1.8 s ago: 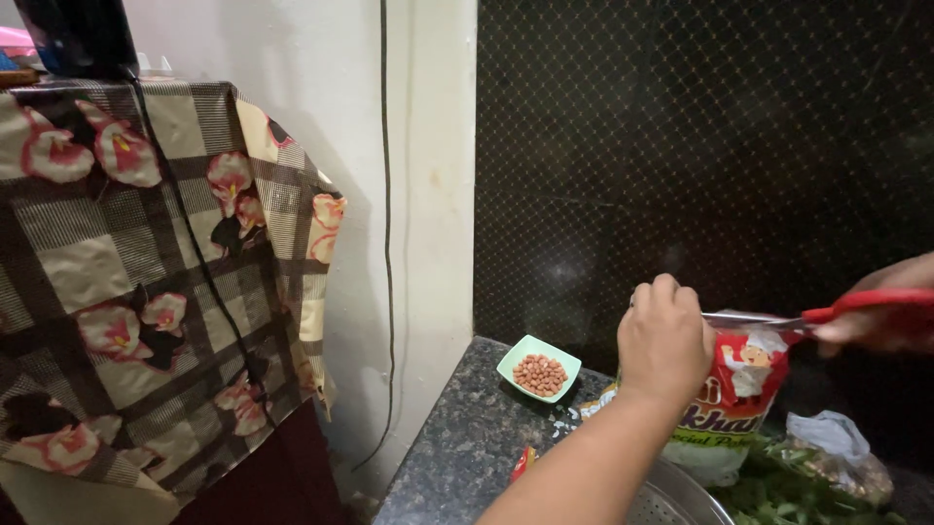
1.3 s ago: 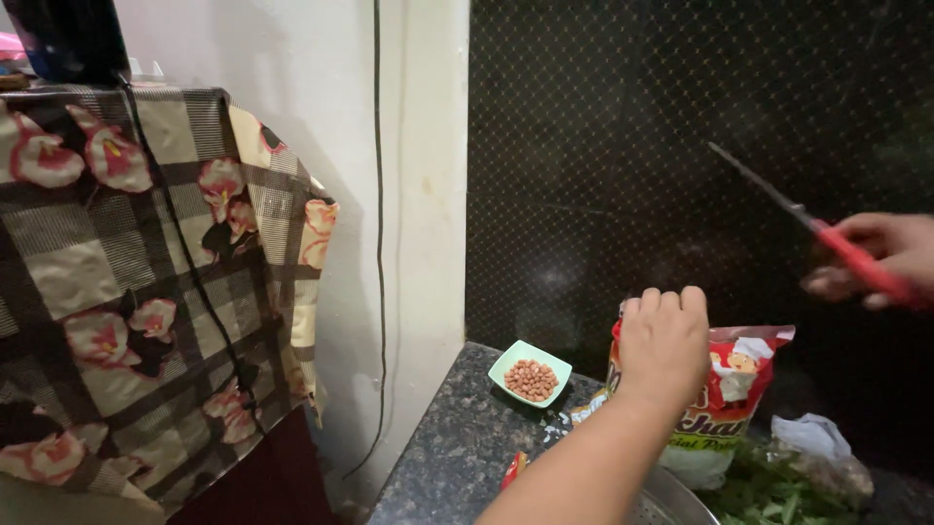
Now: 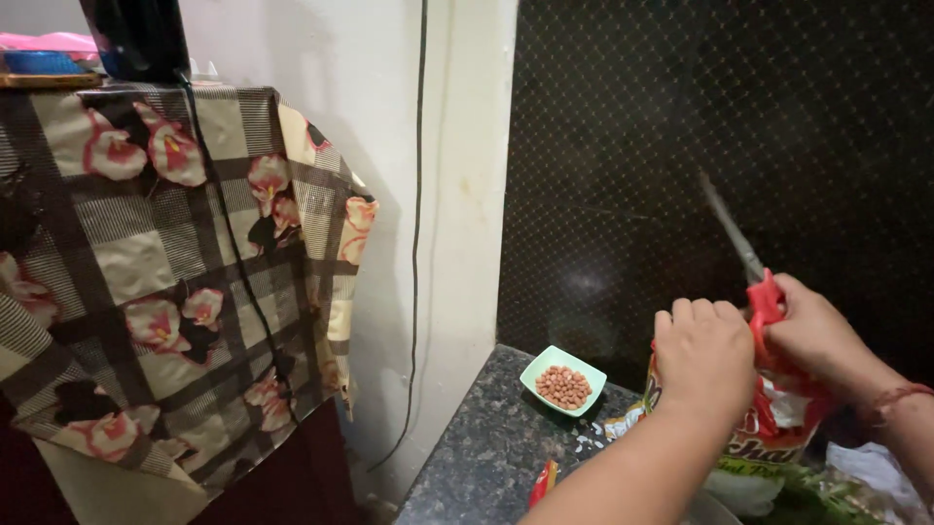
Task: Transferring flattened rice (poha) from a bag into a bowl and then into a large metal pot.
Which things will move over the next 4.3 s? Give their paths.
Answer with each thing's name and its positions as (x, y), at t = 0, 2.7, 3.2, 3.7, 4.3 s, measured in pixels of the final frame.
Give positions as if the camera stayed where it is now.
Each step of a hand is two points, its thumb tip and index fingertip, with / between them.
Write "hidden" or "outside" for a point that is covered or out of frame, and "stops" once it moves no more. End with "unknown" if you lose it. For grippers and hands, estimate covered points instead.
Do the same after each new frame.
red-handled scissors: (754, 274) hidden hidden (875, 256) (830, 336)
left hand: (732, 339)/(723, 325) (739, 358)/(737, 351) (742, 355)/(730, 342) (729, 340)/(711, 322) (706, 371)/(694, 357)

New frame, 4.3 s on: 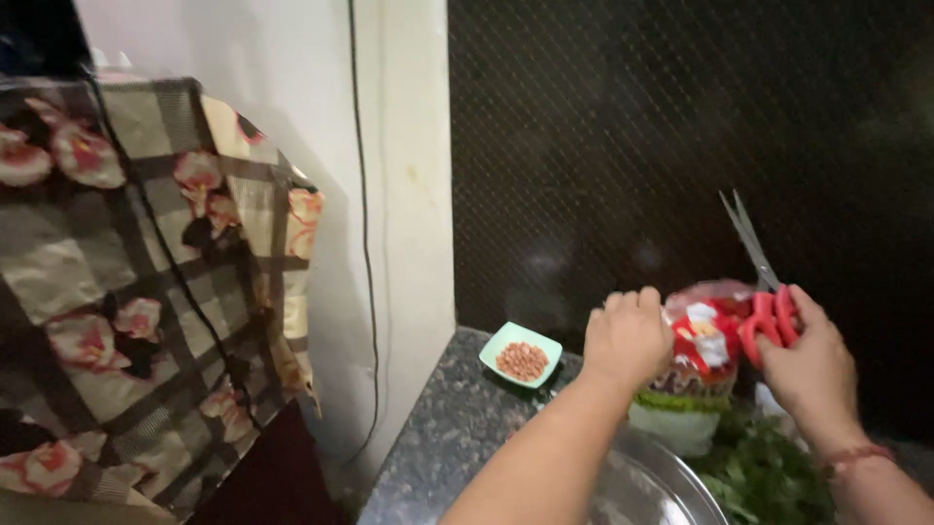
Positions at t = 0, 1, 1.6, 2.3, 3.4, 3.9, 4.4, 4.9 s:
red-handled scissors: (766, 280) (807, 443) (834, 503) outside outside stops
red printed poha bag: (689, 367) (710, 375) (709, 380) (706, 385) (706, 409) (712, 404) (714, 416) (712, 414)
left hand: (661, 324)/(650, 312) (686, 354)/(678, 338) (673, 374)/(660, 358) (675, 378)/(660, 366) (677, 360)/(666, 344) (683, 357)/(667, 349) (676, 374)/(672, 348) (668, 351)/(658, 334)
right hand: (756, 333)/(793, 288) (793, 487)/(832, 443) outside/(830, 502) outside (692, 364)/(669, 343) (676, 366)/(681, 351) (687, 386)/(691, 382) (673, 381)/(671, 364)

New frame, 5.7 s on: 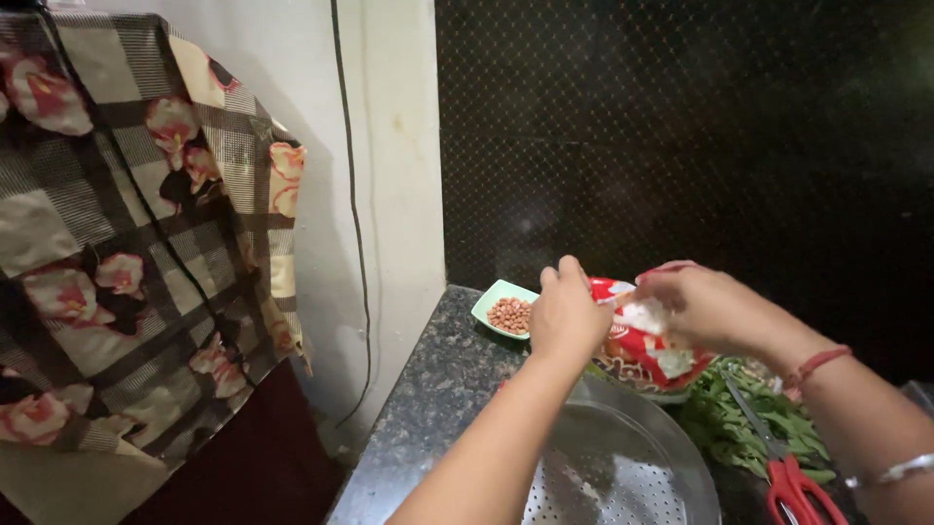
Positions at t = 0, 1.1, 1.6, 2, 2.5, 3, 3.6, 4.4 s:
red printed poha bag: (642, 343) (669, 364) (667, 347) (661, 359) (656, 389) (646, 404) (653, 373) (677, 359)
white flattened rice flakes: hidden hidden hidden (659, 399) (659, 470) (647, 500) (654, 434) (626, 453)
left hand: (610, 303)/(578, 279) (632, 353)/(630, 348) (646, 354)/(652, 322) (638, 380)/(648, 339) (640, 448)/(648, 391) (627, 475)/(639, 419) (629, 409)/(640, 367) (636, 344)/(648, 325)
right hand: (668, 328)/(628, 297) (630, 384)/(660, 384) (676, 381)/(670, 350) (659, 416)/(657, 373) (662, 474)/(659, 420) (651, 522)/(645, 467) (663, 466)/(659, 419) (634, 491)/(626, 438)

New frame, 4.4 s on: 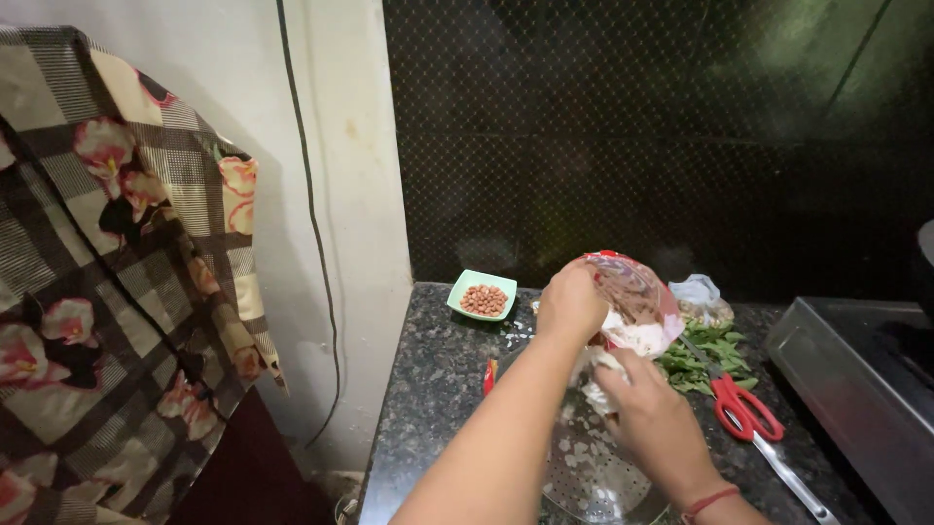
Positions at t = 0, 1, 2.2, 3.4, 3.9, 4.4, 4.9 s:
red printed poha bag: (625, 299) (625, 327) (616, 322) (617, 316) (615, 311) (619, 313) (619, 321)
white flattened rice flakes: (606, 379) (631, 490) (648, 497) stops
left hand: (590, 294)/(596, 276) (603, 315)/(595, 303) (581, 335)/(589, 299) (607, 343)/(609, 299) (608, 341)/(608, 300) (601, 340)/(599, 298) (614, 347)/(599, 304)
right hand: (612, 413)/(599, 371) outside/(589, 444) (654, 410)/(645, 378) (615, 331)/(618, 329) (625, 343)/(625, 313) (630, 394)/(621, 337) (638, 431)/(631, 360)

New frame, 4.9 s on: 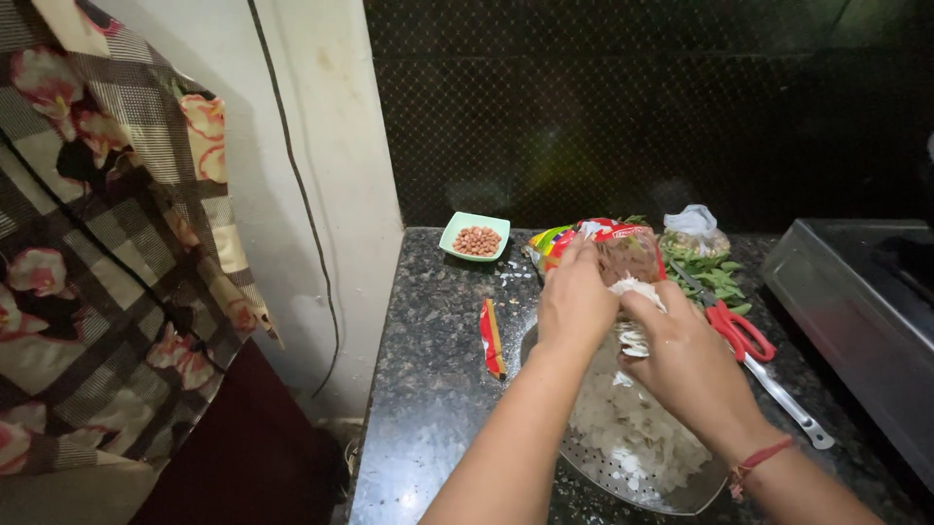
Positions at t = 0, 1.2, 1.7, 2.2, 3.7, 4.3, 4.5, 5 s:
red printed poha bag: (610, 260) (623, 273) (616, 269) (613, 262) (629, 277) (616, 272) (613, 259) (613, 262)
right hand: (626, 365)/(620, 295) (615, 410)/(624, 357) (665, 305)/(654, 299) (590, 307)/(581, 293) (622, 420)/(609, 387) (649, 292)/(643, 278) (610, 301)/(601, 278) (582, 299)/(586, 261)

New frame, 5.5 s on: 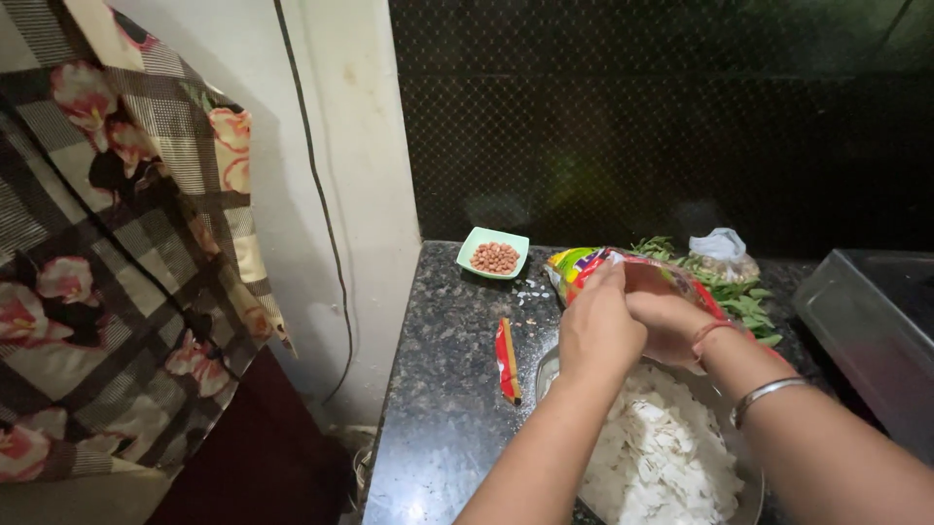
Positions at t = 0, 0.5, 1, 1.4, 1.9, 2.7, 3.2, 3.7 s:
red printed poha bag: (635, 284) (646, 288) (648, 294) (651, 293) (646, 281) (647, 290) (645, 293) (633, 236)
left hand: (622, 313)/(618, 264) (635, 309)/(631, 265) (630, 314)/(624, 277) (633, 315)/(625, 279) (630, 277)/(625, 257) (627, 242)/(617, 235) (622, 238)/(613, 234) (613, 181)/(609, 179)
right hand: (611, 314)/(613, 281) (625, 319)/(618, 289) (614, 338)/(615, 297) (627, 328)/(620, 299) (651, 347)/(651, 316) (670, 408)/(652, 357) (650, 399)/(656, 369) (656, 282)/(663, 250)

